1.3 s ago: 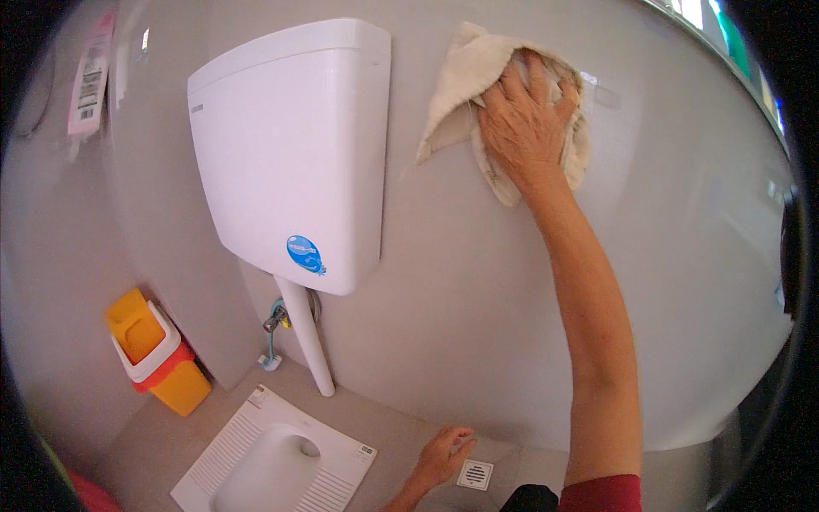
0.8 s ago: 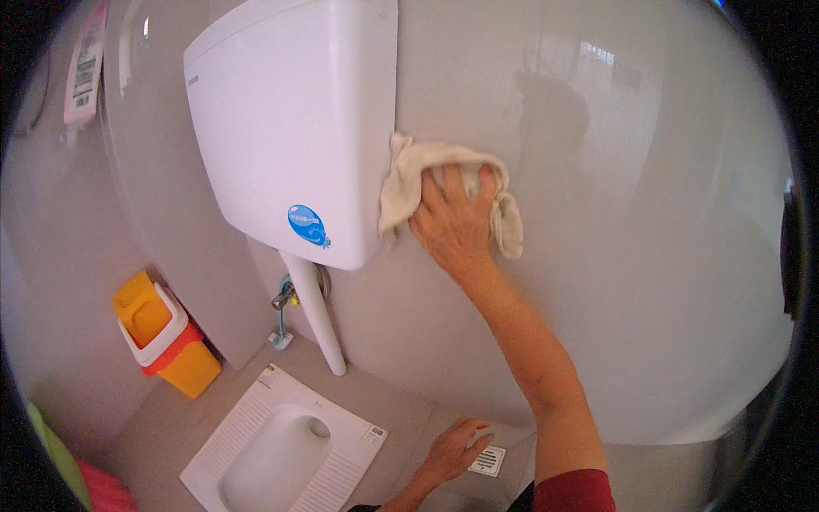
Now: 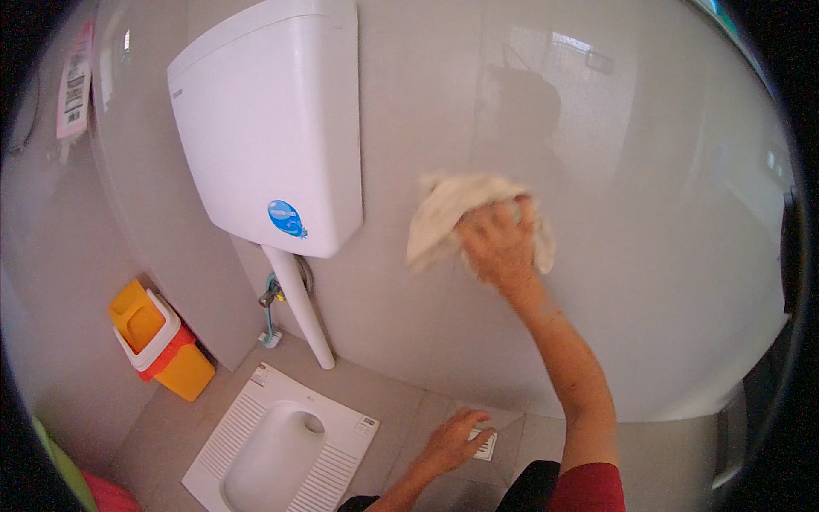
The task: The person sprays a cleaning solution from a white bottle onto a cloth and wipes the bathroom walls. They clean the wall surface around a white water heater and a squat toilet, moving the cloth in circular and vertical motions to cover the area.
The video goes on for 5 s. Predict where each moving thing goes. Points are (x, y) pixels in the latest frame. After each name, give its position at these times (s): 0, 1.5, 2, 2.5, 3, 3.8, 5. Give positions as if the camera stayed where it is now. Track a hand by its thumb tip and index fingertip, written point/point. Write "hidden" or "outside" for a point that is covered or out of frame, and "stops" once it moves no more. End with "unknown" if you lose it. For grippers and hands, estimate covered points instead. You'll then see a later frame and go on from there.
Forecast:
beige cleaning cloth: (467, 211) (402, 315) (458, 347) (361, 320) (474, 371) (392, 313) (637, 411)
left hand: (490, 432)/(486, 419) (430, 409)/(424, 397) (436, 414)/(431, 399) (398, 395)/(391, 384) (423, 396)/(419, 386) (433, 393)/(431, 386) (499, 427)/(494, 418)
right hand: (470, 232)/(461, 218) (403, 336)/(385, 327) (456, 367)/(444, 360) (358, 335)/(346, 326) (472, 386)/(460, 379) (383, 330)/(373, 318) (635, 410)/(639, 408)

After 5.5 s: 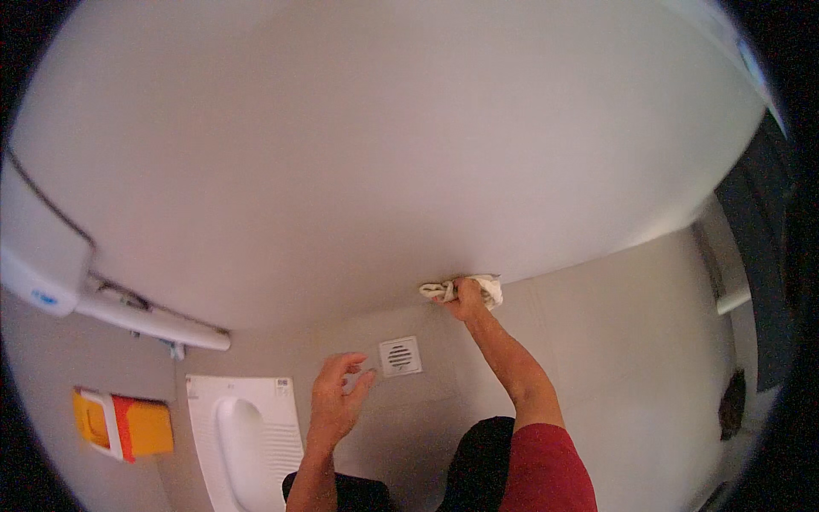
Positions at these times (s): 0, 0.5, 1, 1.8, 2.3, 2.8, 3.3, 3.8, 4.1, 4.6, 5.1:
beige cleaning cloth: (466, 289) (302, 329) (276, 319) (282, 416) (292, 363) (204, 200) (220, 145) (95, 110) (79, 134) (211, 148) outside
left hand: (369, 377)/(360, 361) (250, 365)/(245, 354) (221, 355)/(229, 350) (206, 388)/(205, 371) (234, 369)/(240, 353) (125, 239)/(115, 207) (263, 177)/(217, 153) (136, 134)/(96, 135) (102, 151)/(74, 153) (232, 173)/(185, 147) unknown
right hand: (452, 280)/(447, 277) (314, 330)/(302, 322) (311, 281)/(289, 271) (299, 352)/(273, 309) (298, 319)/(292, 309) (372, 60)/(353, 23) (252, 160)/(206, 134) (111, 124)/(57, 105) (89, 134)/(62, 125) (247, 147)/(229, 125) unknown

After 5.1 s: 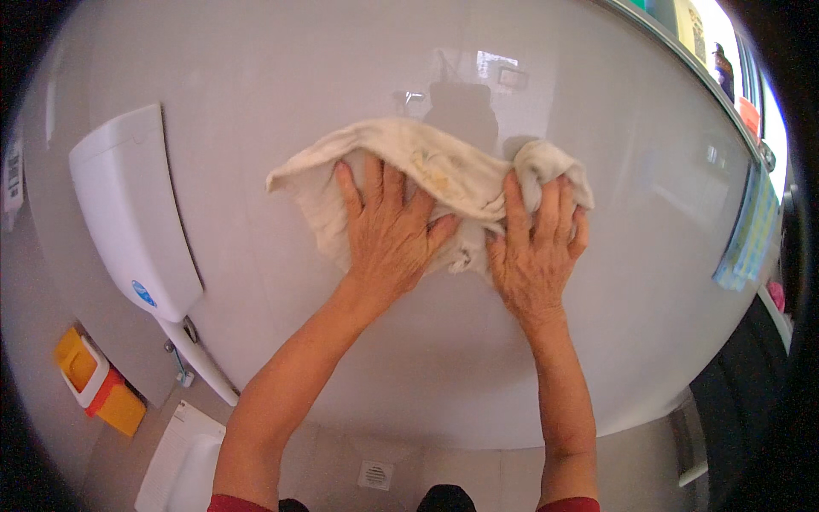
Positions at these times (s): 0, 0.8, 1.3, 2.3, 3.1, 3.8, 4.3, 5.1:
beige cleaning cloth: (433, 179) (484, 142) (325, 231) (153, 242) (117, 233) (78, 176) (110, 178) (124, 258)
left hand: (456, 223)/(429, 169) (509, 183)/(478, 122) (311, 263)/(298, 241) (168, 268)/(153, 248) (123, 249)/(120, 234) (88, 170)/(83, 165) (131, 200)/(119, 181) (146, 265)/(128, 254)
right hand: (499, 230)/(507, 183) (541, 187)/(560, 136) (366, 234)/(347, 204) (170, 259)/(185, 220) (181, 288)/(164, 246) (240, 261)/(233, 231) (248, 263)/(239, 235) (247, 264)/(237, 235)

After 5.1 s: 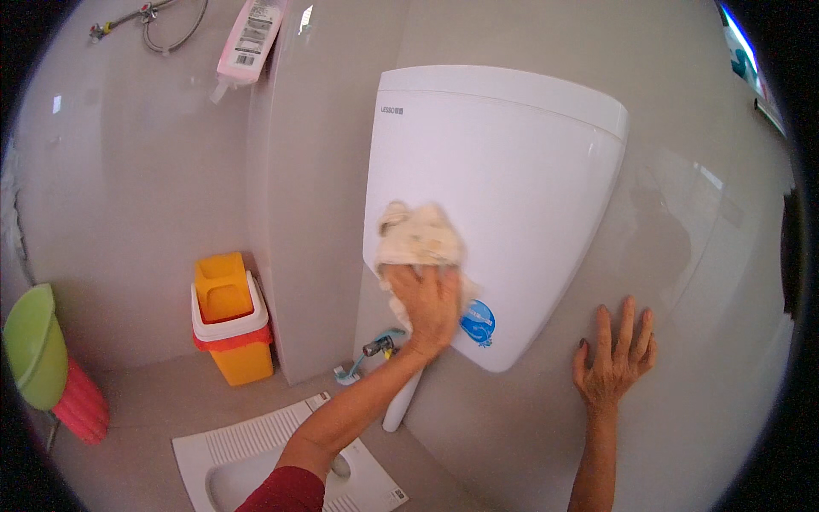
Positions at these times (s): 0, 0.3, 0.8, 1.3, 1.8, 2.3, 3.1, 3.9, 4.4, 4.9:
beige cleaning cloth: (420, 247) (507, 307) (365, 269) (409, 355) (414, 338) (401, 393) (399, 354) (386, 426) (394, 371) (404, 385)
left hand: (454, 275)/(427, 245) (518, 339)/(512, 295) (380, 273)/(370, 265) (425, 365)/(416, 344) (434, 355)/(431, 340) (413, 403)/(412, 386) (429, 365)/(408, 339) (406, 428)/(391, 414) (424, 389)/(403, 363) (426, 389)/(404, 368)

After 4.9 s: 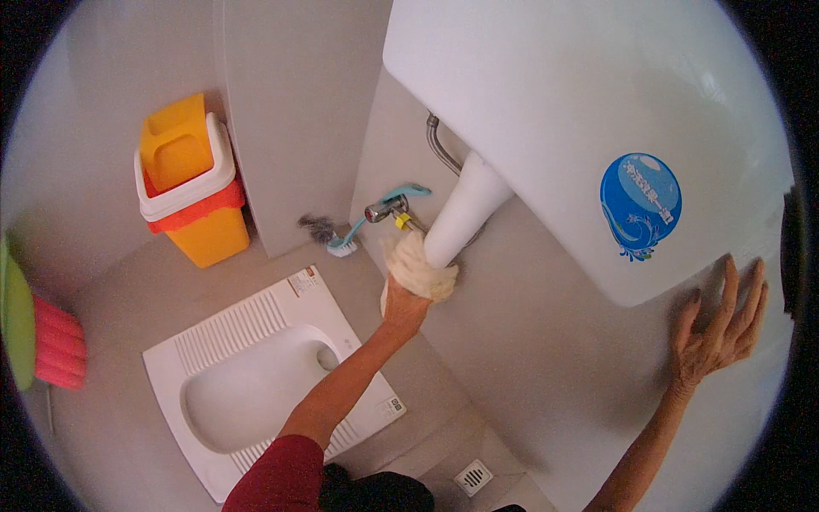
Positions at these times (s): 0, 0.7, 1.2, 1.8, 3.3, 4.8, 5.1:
beige cleaning cloth: (420, 269) (488, 286) (447, 305) (553, 331) (333, 274) (287, 284) (231, 295)
steel wool scrubber: (316, 228) (316, 228) (316, 228) (316, 228) (359, 275) (363, 282) (363, 282)
left hand: (448, 277)/(422, 244) (506, 312)/(509, 282) (467, 309)/(458, 290) (548, 361)/(556, 327) (360, 307)/(343, 287) (288, 302)/(284, 287) (243, 318)/(239, 306)
right hand: (712, 291)/(735, 259) (709, 284)/(729, 255) (706, 275)/(729, 252) (709, 284)/(720, 249) unknown

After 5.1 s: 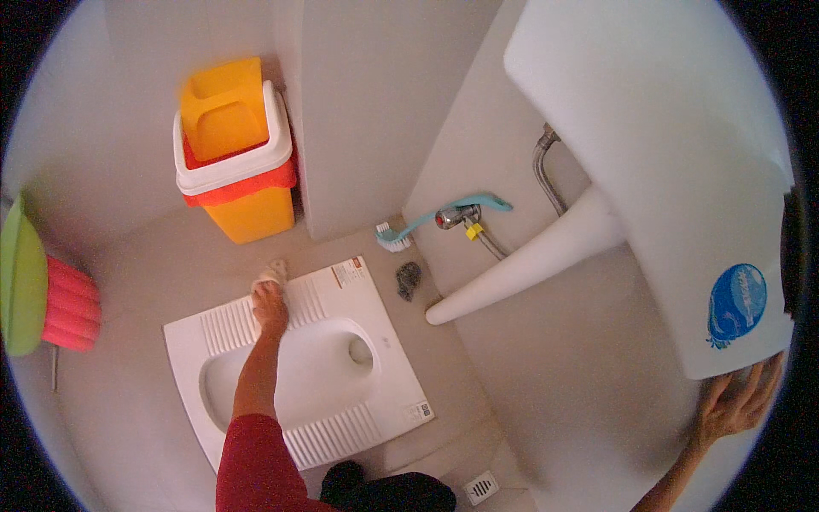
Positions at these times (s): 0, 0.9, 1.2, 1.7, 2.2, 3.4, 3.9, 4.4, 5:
beige cleaning cloth: (271, 278) (449, 364) (449, 364) (449, 364) (449, 364) (448, 356) (369, 274) (400, 318) (408, 445)
steel wool scrubber: (407, 279) (407, 279) (411, 290) (468, 227) (484, 227) (491, 229) stops
left hand: (278, 299)/(275, 286) (419, 310)/(412, 292) (409, 308)/(410, 293) (486, 244)/(463, 237) (491, 243)/(483, 234) (453, 393)/(457, 376) (356, 296)/(362, 272) (385, 345)/(394, 329) (415, 436)/(417, 422)

